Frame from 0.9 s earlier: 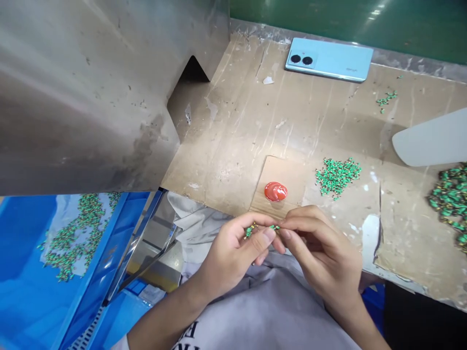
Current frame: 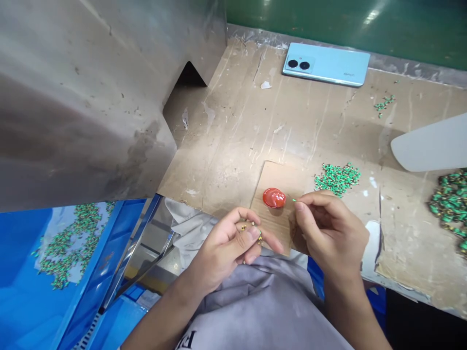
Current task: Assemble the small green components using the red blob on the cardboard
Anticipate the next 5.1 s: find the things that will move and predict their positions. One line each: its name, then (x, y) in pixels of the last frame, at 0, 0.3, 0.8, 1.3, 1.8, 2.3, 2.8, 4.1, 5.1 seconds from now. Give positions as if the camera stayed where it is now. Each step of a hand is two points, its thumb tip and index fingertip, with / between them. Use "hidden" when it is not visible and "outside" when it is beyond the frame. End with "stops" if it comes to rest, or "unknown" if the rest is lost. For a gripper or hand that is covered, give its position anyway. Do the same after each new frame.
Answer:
bunch of green and gold components: (252, 230) (249, 229) (249, 228) (252, 233) (257, 242) (256, 246) (246, 246) (245, 252) (244, 223)
small green pin component: (295, 200) (287, 200) (285, 200) (293, 222) (275, 243) (273, 248) (272, 251) (275, 251) hidden
left hand: (265, 224)/(257, 227) (270, 225)/(259, 231) (270, 226)/(261, 231) (273, 234)/(264, 234) (284, 250)/(277, 247) (285, 255)/(279, 251) (284, 260)/(275, 256) (270, 251)/(279, 252) (257, 226)/(255, 213)
right hand: (294, 204)/(294, 209) (287, 202)/(286, 208) (286, 202)/(285, 209) (291, 221)/(291, 229) (277, 241)/(278, 247) (274, 245)/(276, 254) (275, 250)/(276, 257) (285, 256)/(275, 270) (450, 211)/outside

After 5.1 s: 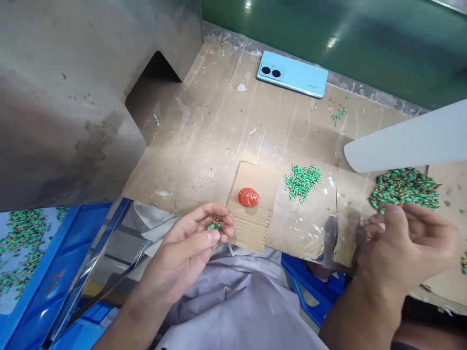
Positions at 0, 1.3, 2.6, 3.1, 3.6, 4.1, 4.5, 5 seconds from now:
bunch of green and gold components: (215, 226) (216, 240) (223, 226) (221, 227) (223, 231) (230, 232) stops
small green pin component: hidden (246, 239) (259, 200) (260, 201) (259, 227) (260, 220) (255, 223) (251, 228)
left hand: (227, 227)/(227, 215) (242, 241)/(244, 246) (231, 225)/(226, 234) (236, 227)/(241, 220) (240, 231)/(228, 231) (243, 233)/(238, 231) (240, 227)/(240, 217) (241, 229)/(238, 229)
right hand: (383, 205)/(394, 206) (248, 241)/(247, 247) (261, 203)/(262, 211) (263, 203)/(264, 211) (258, 229)/(261, 240) (260, 220)/(263, 230) (255, 225)/(259, 234) (252, 228)/(254, 239)

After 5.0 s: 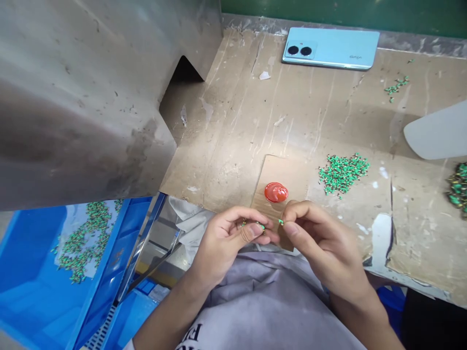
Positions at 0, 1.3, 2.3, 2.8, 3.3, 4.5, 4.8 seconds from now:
bunch of green and gold components: (255, 226) (245, 238) (247, 241) (250, 244) (245, 242) (241, 250) (240, 250)
small green pin component: (281, 223) (279, 244) (281, 253) (286, 259) (280, 252) (275, 249) (273, 248)
left hand: (270, 223)/(266, 223) (281, 246)/(278, 241) (283, 255)/(281, 254) (295, 272)/(284, 264) (292, 271)/(280, 249) (275, 255)/(281, 252) (274, 253)/(279, 252)
right hand: (282, 223)/(284, 234) (277, 240)/(284, 250) (273, 248)/(286, 256) (281, 261)/(287, 263) (278, 257)/(272, 260) (286, 254)/(275, 257) (284, 253)/(275, 255)

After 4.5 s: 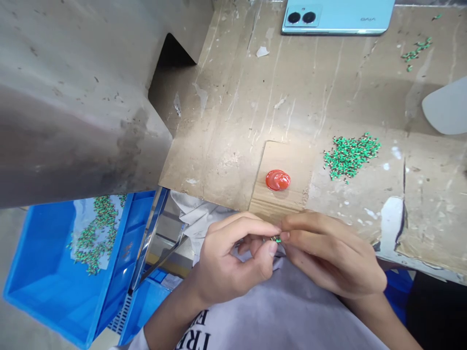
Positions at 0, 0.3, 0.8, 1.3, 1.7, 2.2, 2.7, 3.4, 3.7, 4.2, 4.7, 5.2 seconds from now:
bunch of green and gold components: (242, 240) (241, 240) (240, 237) (242, 235) (244, 235) (243, 232) (226, 199) (239, 211) (245, 216) (253, 223) (256, 224) (266, 225)
small green pin component: hidden hidden hidden hidden hidden hidden hidden hidden (289, 233) (290, 220) (291, 208) (292, 180)
left hand: (277, 244)/(282, 240) (275, 242)/(281, 241) (268, 235)/(278, 240) (269, 236)/(271, 244) (273, 242)/(281, 243) (271, 243)/(265, 247) (234, 201)/(233, 182) (270, 219)/(276, 224) (294, 238)/(291, 240) (288, 236)/(270, 236) (284, 228)/(277, 233) (276, 228)/(265, 225)
right hand: (288, 242)/(277, 246) (286, 242)/(277, 244) (285, 242)/(275, 246) (282, 241)/(273, 248) (286, 242)/(279, 252) (280, 236)/(273, 251) outside (347, 187)/(346, 192) (296, 233)/(294, 240) (278, 230)/(272, 236) (292, 209)/(293, 215) (294, 183)/(294, 189)

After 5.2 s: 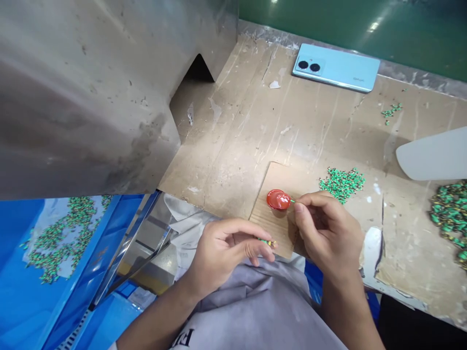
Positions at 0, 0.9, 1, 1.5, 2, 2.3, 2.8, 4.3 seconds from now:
bunch of green and gold components: (269, 243) (261, 232) (261, 231) (265, 234) (269, 241) (273, 248) (273, 251) (273, 260)
small green pin component: (293, 201) (290, 201) (289, 201) (290, 200) (297, 222) (278, 244) (276, 250) (278, 261)
left hand: (280, 247)/(268, 243) (273, 237)/(266, 231) (271, 233)/(265, 225) (274, 238)/(270, 229) (281, 246)/(274, 238) (293, 261)/(279, 249) (290, 261)/(284, 253) (294, 279)/(282, 255)
right hand: (294, 204)/(294, 209) (292, 204)/(291, 211) (292, 204)/(291, 210) (292, 204)/(290, 211) (295, 223)/(296, 230) (280, 244)/(278, 251) (275, 247)/(279, 258) (276, 266)/(278, 274)

